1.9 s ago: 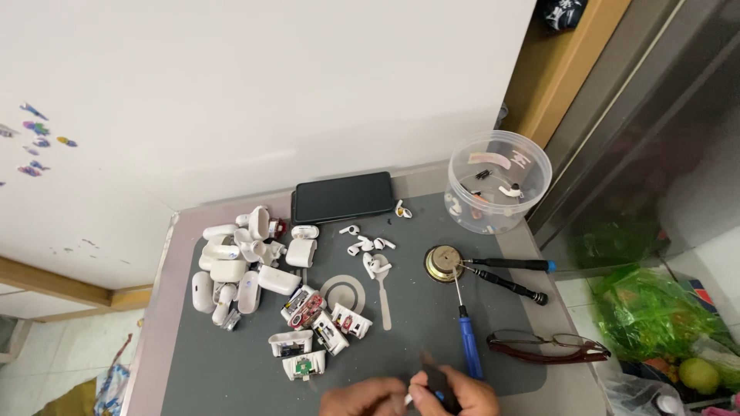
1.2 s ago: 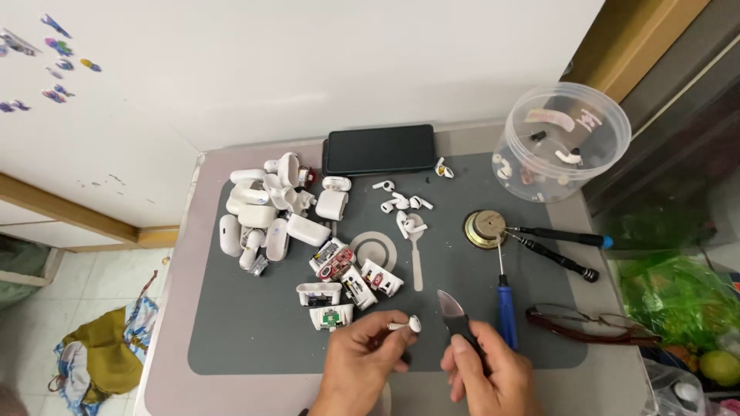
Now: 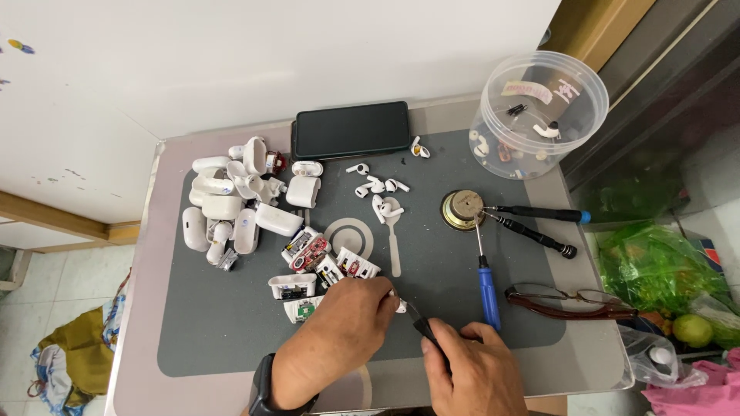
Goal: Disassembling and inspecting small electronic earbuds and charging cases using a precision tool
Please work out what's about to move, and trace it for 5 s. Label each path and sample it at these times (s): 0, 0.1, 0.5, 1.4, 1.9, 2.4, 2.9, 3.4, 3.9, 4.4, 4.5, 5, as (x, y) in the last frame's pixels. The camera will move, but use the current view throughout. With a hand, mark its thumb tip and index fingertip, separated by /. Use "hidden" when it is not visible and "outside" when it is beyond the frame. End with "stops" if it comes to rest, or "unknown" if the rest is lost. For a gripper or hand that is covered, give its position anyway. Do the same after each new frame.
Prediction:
black-handled pry knife: (425, 328) (425, 329) (421, 328) (413, 317) (454, 318) (452, 314) (468, 306) (469, 324) (476, 324) (467, 321) stops
white earbud: (399, 304) (399, 304) (400, 301) (391, 300) (391, 266) (447, 153) stops
white earbud: (395, 185) (395, 185) (395, 185) (395, 185) (395, 185) (395, 185) (414, 187) (416, 314) (407, 285) (427, 165) stops
left hand: (392, 299)/(377, 314) (393, 299)/(379, 312) (397, 296)/(382, 309) (390, 296)/(388, 304) (387, 266)/(385, 279) (400, 155)/(396, 170) (415, 194)/(405, 206) (415, 301)/(418, 306) (402, 265)/(408, 269) (382, 130)/(377, 139) (348, 145)/(343, 157) (355, 172)/(347, 178)
right hand: (427, 340)/(428, 322) (426, 339)/(427, 322) (421, 338)/(427, 329) (417, 333)/(422, 322) (452, 330)/(452, 353) (452, 331)/(443, 332) (467, 320)/(451, 299) (422, 326)/(420, 312) (433, 318)/(427, 312) (431, 318)/(423, 312) (431, 319)/(421, 312) (437, 317)/(427, 301)

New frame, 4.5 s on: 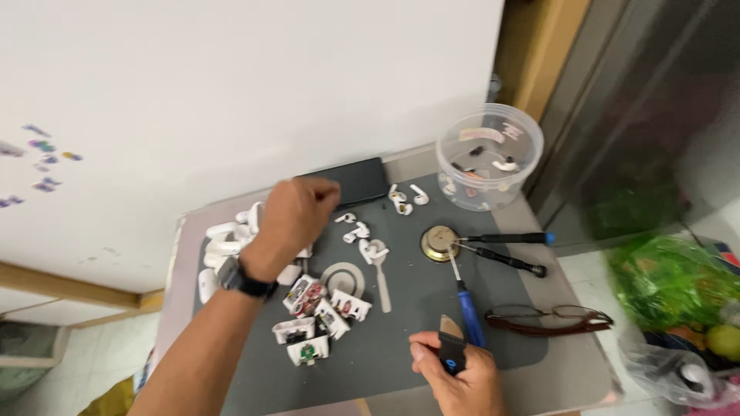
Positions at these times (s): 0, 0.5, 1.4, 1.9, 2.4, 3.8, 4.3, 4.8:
black-handled pry knife: (452, 347) (454, 343) (499, 349) (448, 350) (456, 344) (446, 327) (462, 333) (484, 345)
white earbud: (346, 217) (348, 218) (380, 281) (405, 330) hidden (399, 340) (401, 347) (366, 312)
left hand: (330, 200)/(326, 211) (342, 220)/(336, 227) (427, 267)/(421, 269) (413, 333)/(411, 329) (408, 351)/(419, 341) (390, 338)/(401, 342) (403, 330)/(416, 335) (374, 288)/(378, 295)
right hand: (419, 347)/(411, 342) (424, 344)/(416, 330) (467, 338)/(457, 322) (410, 349)/(411, 331) (418, 356)/(410, 352) (416, 341)/(411, 326) (418, 338)/(414, 336) (440, 343)/(432, 334)

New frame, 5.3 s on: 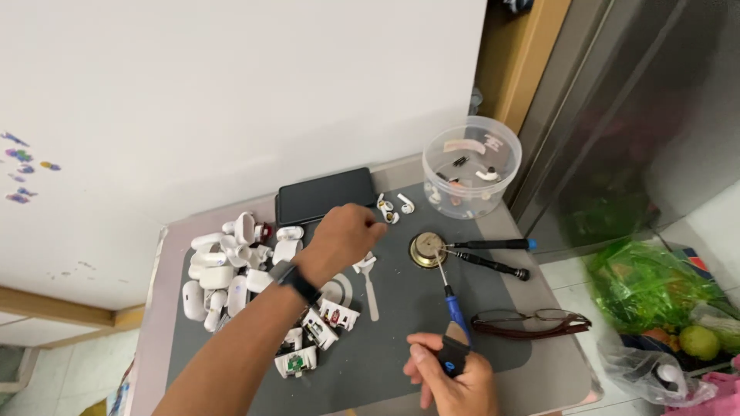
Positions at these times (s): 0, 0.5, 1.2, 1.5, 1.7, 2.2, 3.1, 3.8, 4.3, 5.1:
black-handled pry knife: (454, 351) (452, 351) (442, 351) (450, 346) (454, 345) (451, 355) (446, 333) (462, 335) (462, 335) (447, 348)
white earbud: (377, 267) (390, 227) stops
white earbud: (367, 262) (378, 294) (398, 349) (403, 346) (402, 346) (409, 351) (398, 337) (402, 295) (387, 235) (387, 235)
white earbud: (350, 240) (350, 240) (350, 240) (350, 240) (350, 240) (350, 240) (350, 240) (350, 240) (368, 274) (404, 340)
left hand: (378, 227)/(368, 240) (374, 253)/(357, 257) (387, 354)/(398, 347) (394, 353)/(404, 343) (392, 355)/(398, 331) (396, 367)/(403, 350) (388, 331)/(394, 329) (408, 298)/(396, 296) (349, 224)/(346, 236) (404, 351)/(411, 332)
right hand: (422, 347)/(408, 343) (420, 350)/(406, 344) (412, 349)/(401, 338) (409, 355)/(410, 344) (417, 355)/(409, 335) (411, 362)/(408, 345) (409, 342)/(409, 347) (437, 337)/(426, 317) (436, 339)/(422, 323) (419, 354)/(408, 334)

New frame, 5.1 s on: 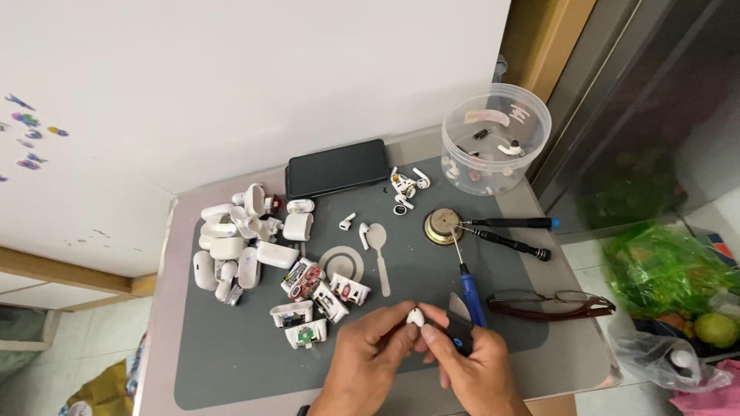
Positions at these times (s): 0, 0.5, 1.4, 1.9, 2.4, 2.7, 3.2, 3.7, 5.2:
black-handled pry knife: (459, 326) (462, 324) (466, 314) (467, 322) (463, 325) (475, 317) (461, 327) (473, 323) (447, 337)
white earbud: (415, 317) (421, 328) (405, 314) (373, 216) (382, 199) stops
white earbud: (363, 233) (363, 233) (363, 233) (363, 230) (364, 227) (401, 254) (416, 320) (426, 333) (401, 320)
left hand: (415, 327)/(423, 308) (412, 339)/(419, 315) (401, 321)/(410, 302) (373, 217)/(380, 233) (373, 227)/(354, 239) (391, 263)/(390, 269) (409, 329)/(416, 311) (418, 346)/(424, 311) (413, 315)/(409, 316)
right hand: (430, 330)/(419, 311) (430, 338)/(419, 324) (421, 322)/(421, 326) (436, 318)/(423, 302) (434, 321)/(419, 308) (444, 313)/(435, 290) (427, 329)/(414, 311) (441, 334)/(425, 339) (414, 326)/(405, 329)

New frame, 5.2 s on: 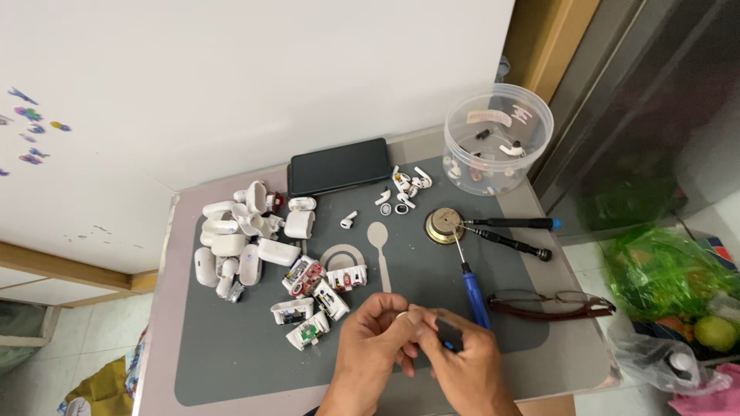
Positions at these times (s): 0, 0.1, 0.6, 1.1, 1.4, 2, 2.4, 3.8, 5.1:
black-handled pry knife: (449, 334) (448, 339) (460, 328) (464, 326) (457, 331) (463, 337) (446, 351) (471, 329) (469, 343)
white earbud: (404, 315) (401, 297) (392, 216) stops
white earbud: (348, 220) (348, 220) (355, 221) (361, 223) (411, 303) (424, 328) stops
left hand: (416, 312)/(411, 312) (413, 307)/(409, 317) (383, 177)/(377, 193) (354, 236)/(359, 233) (415, 309)/(420, 285) (423, 340)/(424, 315) (428, 352)/(421, 327) (416, 339)/(422, 314) (415, 348)/(414, 322)
right hand: (416, 322)/(407, 325) (418, 326)/(408, 309) (434, 321)/(423, 296) (437, 321)/(423, 299) (424, 329)/(418, 301) (431, 332)/(420, 310) (425, 339)/(422, 326) (440, 334)/(426, 324) (433, 339)/(418, 325)

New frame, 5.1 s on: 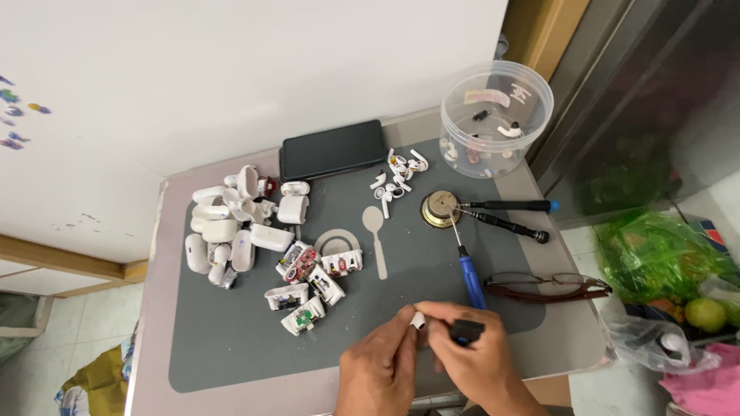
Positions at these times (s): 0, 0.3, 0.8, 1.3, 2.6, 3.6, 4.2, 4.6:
black-handled pry knife: (466, 330) (458, 335) (463, 321) (447, 318) (441, 331) (427, 331) (424, 327) (427, 322)
white earbud: (417, 319) (421, 321) (415, 320) (405, 323) (396, 310) (403, 310) stops
left hand: (412, 336)/(411, 310) (416, 338)/(416, 313) (413, 326)/(426, 319) (401, 320)/(404, 315) (400, 316)/(403, 309) (397, 311)/(389, 328) (396, 308)/(383, 328) (400, 308)/(383, 330)
right hand: (430, 327)/(414, 314) (427, 328)/(415, 317) (423, 322)/(412, 306) (425, 325)/(423, 303) (439, 350)/(440, 315) (434, 350)/(433, 326) (430, 348)/(432, 325) (431, 342)/(433, 321)

